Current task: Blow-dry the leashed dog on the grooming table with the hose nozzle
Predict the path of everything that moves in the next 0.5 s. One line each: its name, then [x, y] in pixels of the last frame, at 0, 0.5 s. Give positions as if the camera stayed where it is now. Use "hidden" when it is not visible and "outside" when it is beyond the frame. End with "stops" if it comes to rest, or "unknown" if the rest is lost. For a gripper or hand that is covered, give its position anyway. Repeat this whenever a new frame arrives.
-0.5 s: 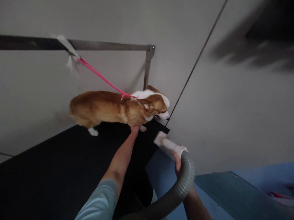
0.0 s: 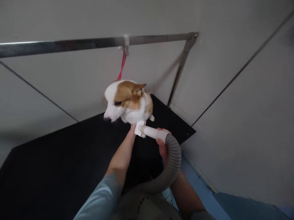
tan and white corgi dog: [138, 109] [126, 117]

